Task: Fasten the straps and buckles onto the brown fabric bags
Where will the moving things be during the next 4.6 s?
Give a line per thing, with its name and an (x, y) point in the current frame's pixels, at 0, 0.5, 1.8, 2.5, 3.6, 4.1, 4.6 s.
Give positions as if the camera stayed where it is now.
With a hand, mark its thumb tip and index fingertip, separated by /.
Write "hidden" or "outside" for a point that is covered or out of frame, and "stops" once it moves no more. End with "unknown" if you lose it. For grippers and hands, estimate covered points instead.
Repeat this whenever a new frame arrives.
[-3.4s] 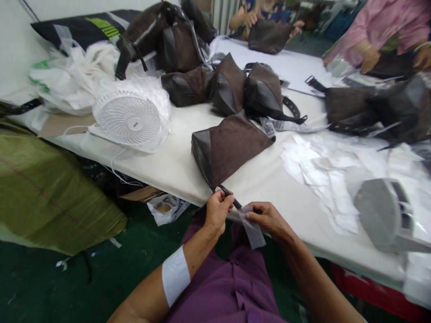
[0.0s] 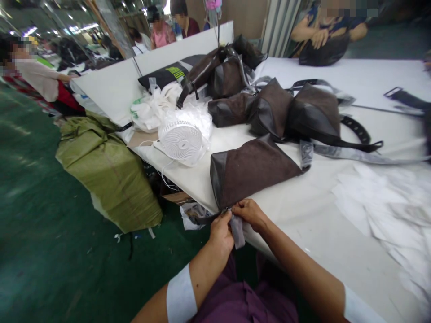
translucent plastic strip: (237, 231) (235, 234) (240, 234) (233, 231) (229, 233) (226, 230) (231, 218)
left hand: (231, 210)/(230, 209) (232, 215)/(230, 212) (231, 220)/(230, 216) (227, 219)/(230, 221) (228, 218)/(224, 221) (228, 218)/(225, 223) (231, 226)/(235, 216)

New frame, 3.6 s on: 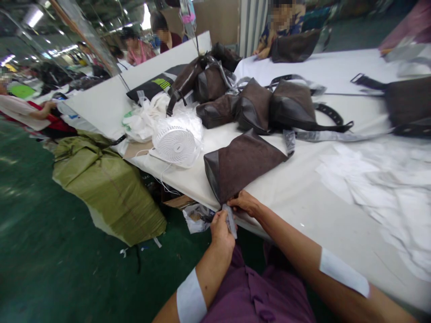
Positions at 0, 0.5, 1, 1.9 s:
translucent plastic strip: (230, 221) (228, 218) (230, 208) (231, 221)
left hand: (228, 208)/(225, 212) (228, 208)/(226, 213) (231, 214)/(234, 204) (228, 207)/(233, 213)

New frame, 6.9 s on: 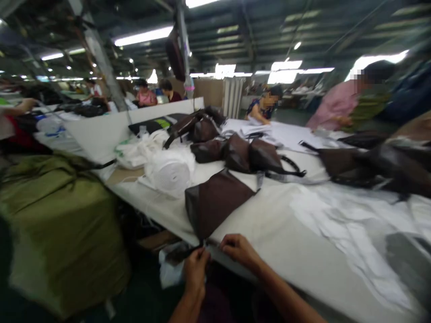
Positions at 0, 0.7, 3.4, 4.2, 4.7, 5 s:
brown fabric bag with strap: (215, 201) (213, 202) hidden (224, 210) (218, 205) (217, 204)
translucent plastic strip: hidden (202, 251) hidden hidden (212, 280) (216, 274)
right hand: (224, 253)/(220, 254) (205, 250)/(207, 255) unknown

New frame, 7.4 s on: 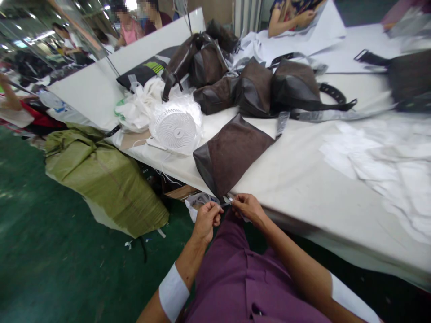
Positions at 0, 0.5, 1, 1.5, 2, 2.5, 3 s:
left hand: (221, 206)/(220, 211) (232, 194)/(230, 198) (235, 194)/(238, 192) (233, 216)/(231, 212) (229, 206)/(229, 208) (231, 206)/(228, 210) (232, 203)/(232, 203)

